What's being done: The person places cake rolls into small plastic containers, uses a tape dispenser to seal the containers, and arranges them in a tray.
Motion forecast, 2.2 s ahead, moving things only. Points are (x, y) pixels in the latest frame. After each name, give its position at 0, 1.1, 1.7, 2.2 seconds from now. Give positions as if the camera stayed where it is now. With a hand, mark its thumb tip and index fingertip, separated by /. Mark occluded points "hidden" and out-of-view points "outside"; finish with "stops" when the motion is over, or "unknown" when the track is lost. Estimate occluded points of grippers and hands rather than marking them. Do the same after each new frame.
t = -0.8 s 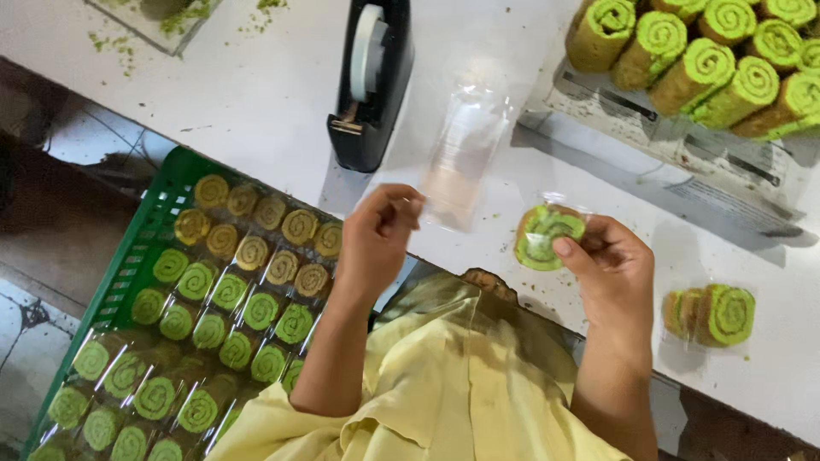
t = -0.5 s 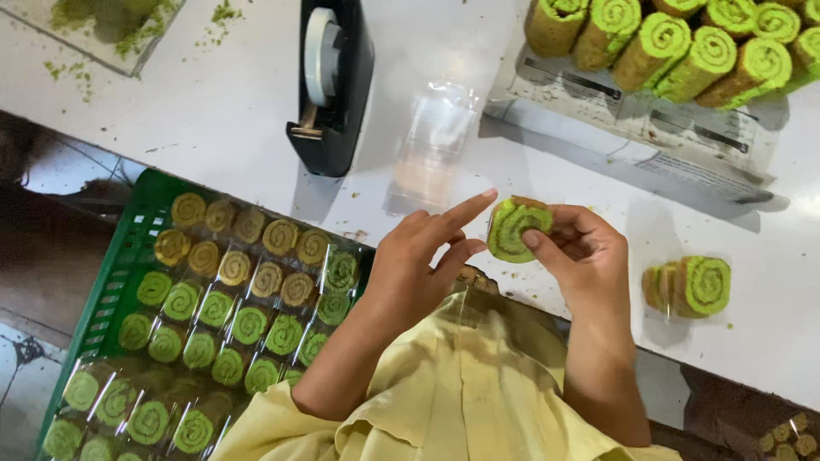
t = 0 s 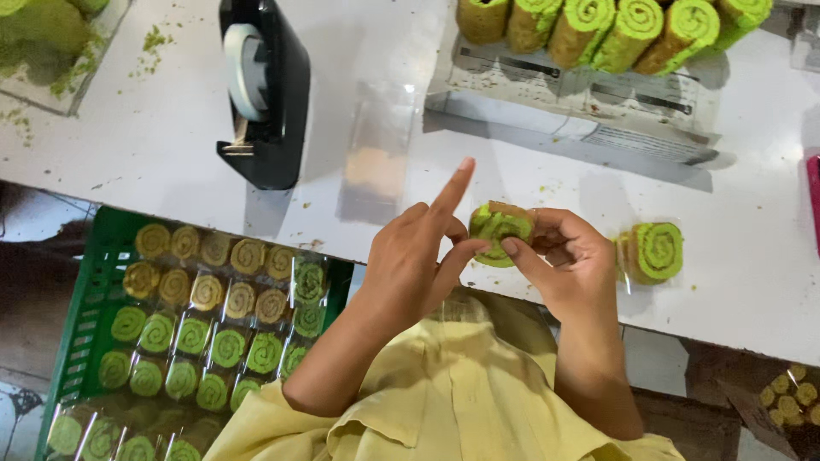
wrapped green cake roll slice: (500, 234) (670, 249) (685, 253) (654, 297)
left hand: (483, 234)/(466, 163) (682, 262)/(622, 237) (696, 282)/(634, 231) (646, 320)/(629, 213)
right hand: (503, 242)/(519, 216) (694, 243)/(701, 239) (699, 260)/(685, 242) (659, 315)/(711, 243)

